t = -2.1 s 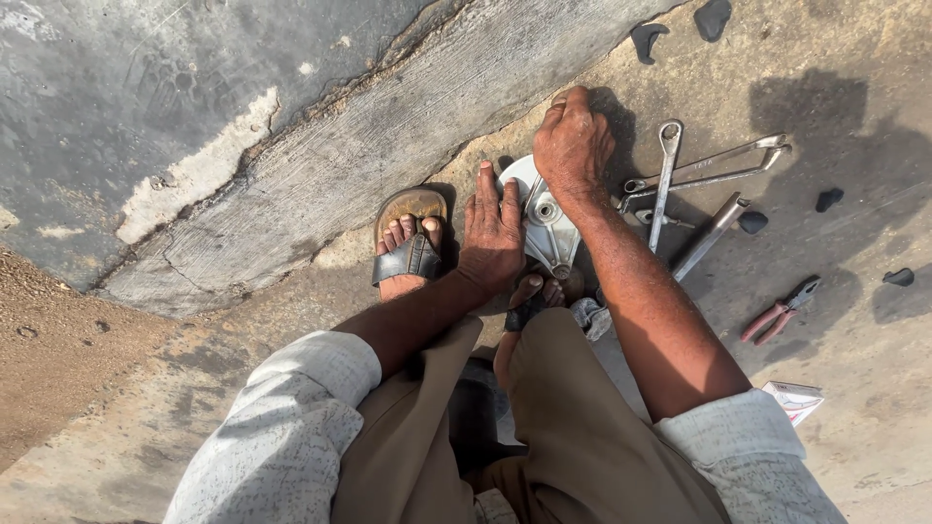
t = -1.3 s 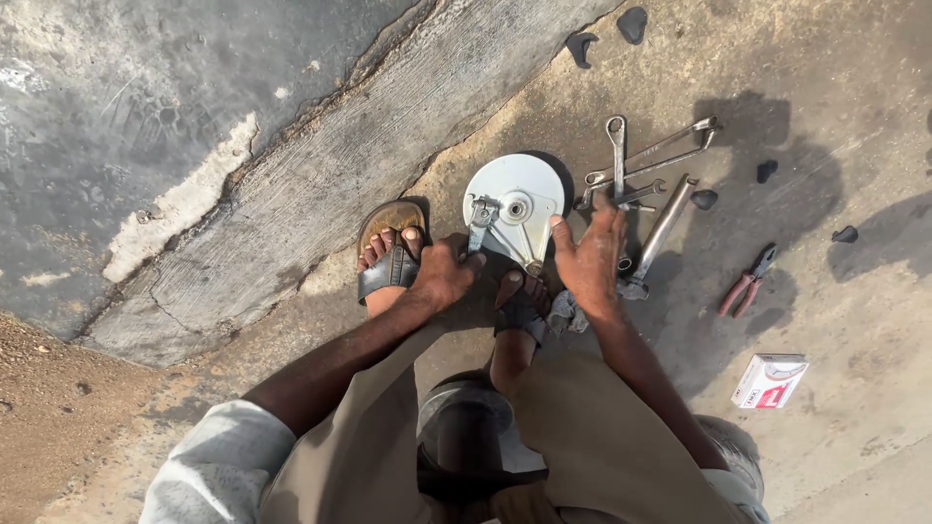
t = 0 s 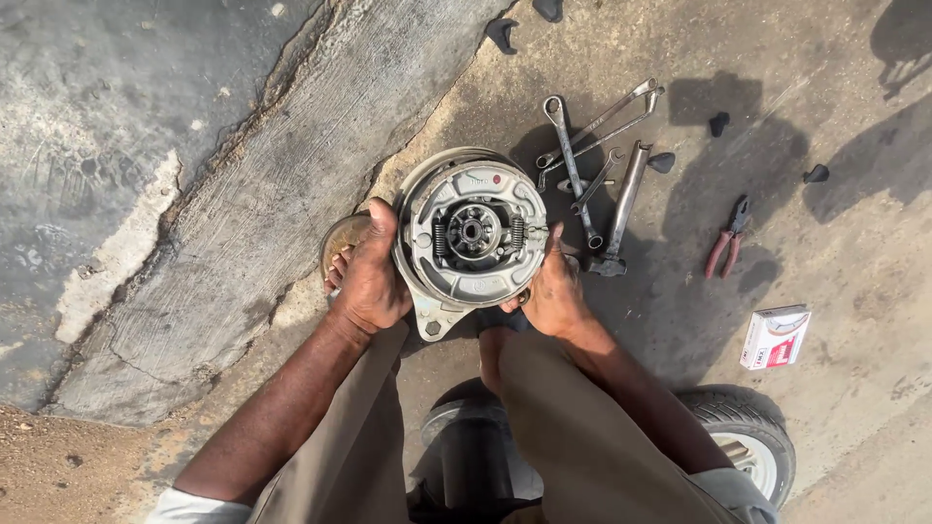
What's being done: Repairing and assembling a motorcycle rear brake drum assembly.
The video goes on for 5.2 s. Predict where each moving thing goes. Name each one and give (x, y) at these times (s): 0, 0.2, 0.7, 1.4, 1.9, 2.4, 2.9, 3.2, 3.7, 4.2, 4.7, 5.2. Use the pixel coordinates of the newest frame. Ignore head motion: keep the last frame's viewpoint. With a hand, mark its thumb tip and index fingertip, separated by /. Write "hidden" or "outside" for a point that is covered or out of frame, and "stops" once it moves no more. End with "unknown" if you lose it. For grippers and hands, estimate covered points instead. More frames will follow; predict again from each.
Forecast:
silver brake panel with shoes and lever: (472, 233) (469, 226) (450, 199) (447, 195) (445, 196) (445, 196) (451, 213) (459, 220) (457, 220) (480, 237) (454, 225) (451, 220)
white cloth rag: (552, 297) (552, 297) (552, 297) (552, 297) (552, 297) (552, 297) (599, 264) (541, 239) (530, 245) (605, 200) (610, 225) (518, 237)
left hand: (380, 205)/(437, 209) (369, 206)/(431, 195) (362, 192)/(413, 185) (367, 199)/(448, 205) (379, 210)/(447, 224) (378, 210)/(442, 225) (383, 218)/(455, 241) (380, 218)/(453, 242) (376, 221)/(449, 239) (397, 223)/(461, 246) (385, 226)/(453, 239) (379, 218)/(440, 228)
right hand: (523, 274)/(542, 230) (561, 230)/(510, 223) (523, 236)/(506, 232) (586, 184)/(515, 222) (603, 187)/(558, 183) (581, 203)/(544, 191) (606, 272)/(606, 252) (538, 243)/(522, 200) (535, 227)/(527, 199) (604, 187)/(610, 165) (618, 230)/(632, 205) (500, 245)/(502, 211)

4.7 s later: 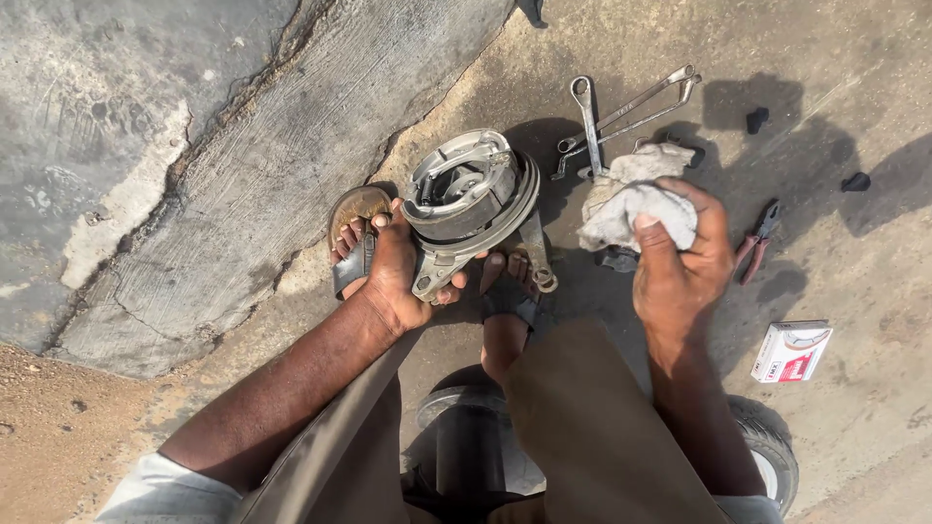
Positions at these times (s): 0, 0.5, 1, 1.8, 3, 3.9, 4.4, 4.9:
white cloth rag: (636, 208) (537, 221) (509, 258) (503, 241) (504, 264) (510, 266) (520, 248) (520, 244)
left hand: (399, 196)/(468, 215) (393, 187)/(455, 204) (404, 191)/(417, 211) (395, 195)/(420, 208) (419, 189)/(445, 220) (424, 190)/(454, 220) (423, 193)/(458, 223) (429, 186)/(462, 218)
right hand: (645, 215)/(662, 188) (516, 227)/(521, 192) (508, 262)/(517, 248) (497, 244)/(491, 240) (513, 267)/(506, 255) (514, 270)/(505, 256) (511, 233)/(506, 246) (510, 242)/(505, 243)

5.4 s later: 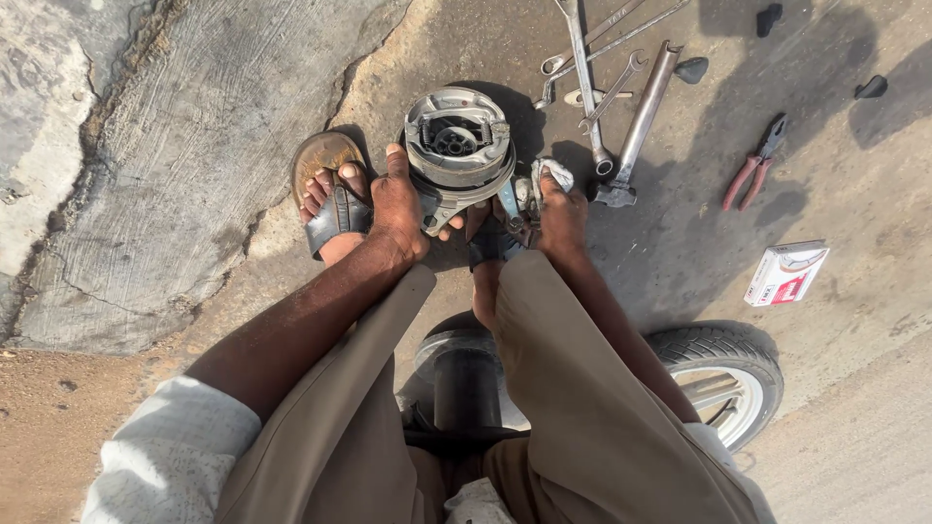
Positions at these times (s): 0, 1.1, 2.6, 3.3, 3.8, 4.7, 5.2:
silver brake panel with shoes and lever: (459, 148) (459, 150) (484, 147) (484, 148) (484, 145) (480, 143) (464, 155)
white cloth rag: (550, 176) (520, 186) (521, 203) (516, 207) (524, 216) (515, 233) (555, 241)
left hand: (391, 145)/(427, 172) (395, 140)/(438, 172) (435, 134)/(462, 172) (430, 135)/(449, 175) (427, 131)/(451, 173) (417, 125)/(454, 166) (401, 148)/(446, 167)
right hand: (546, 169)/(533, 178) (522, 190)/(525, 174) (507, 216)/(522, 197) (515, 217)/(517, 212) (516, 221)/(520, 203) (519, 243)/(516, 208) (547, 257)/(557, 229)

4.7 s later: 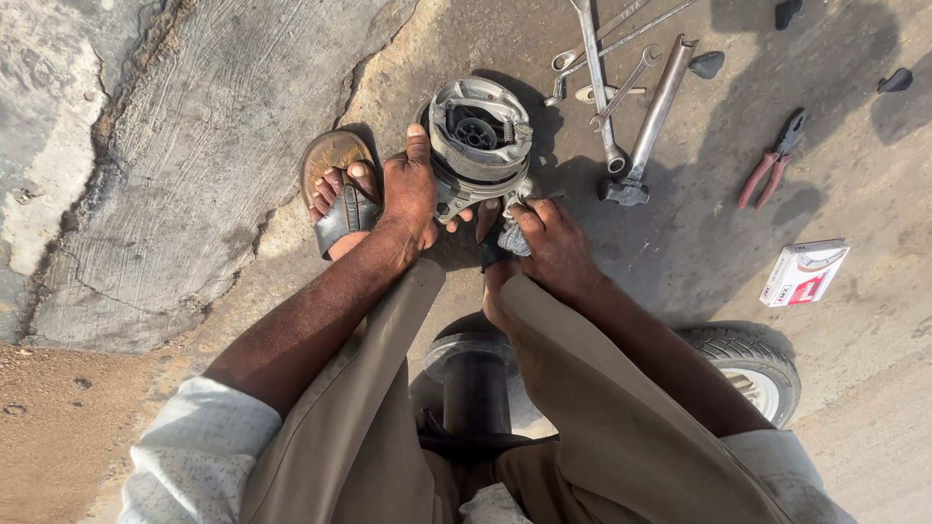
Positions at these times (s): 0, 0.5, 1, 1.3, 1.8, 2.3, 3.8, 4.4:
silver brake panel with shoes and lever: (479, 140) (464, 153) (436, 169) (450, 140) (442, 188) (435, 173) (429, 175) (429, 180)
white cloth rag: (515, 230) (555, 237) (513, 211) (534, 128) (568, 91) (496, 124) (603, 89) (478, 121)
left hand: (415, 123)/(454, 164) (400, 147)/(446, 165) (382, 167)/(407, 182) (440, 150)/(411, 97) (423, 159)/(412, 127) (504, 194)/(474, 145) (492, 204)/(480, 145) (490, 203)/(485, 133)
right hand: (520, 240)/(516, 204) (547, 253)/(557, 225) (512, 228)/(505, 193) (516, 147)/(520, 124) (577, 79)/(569, 72) (514, 138)/(490, 94) (586, 98)/(600, 50) (494, 156)/(492, 126)

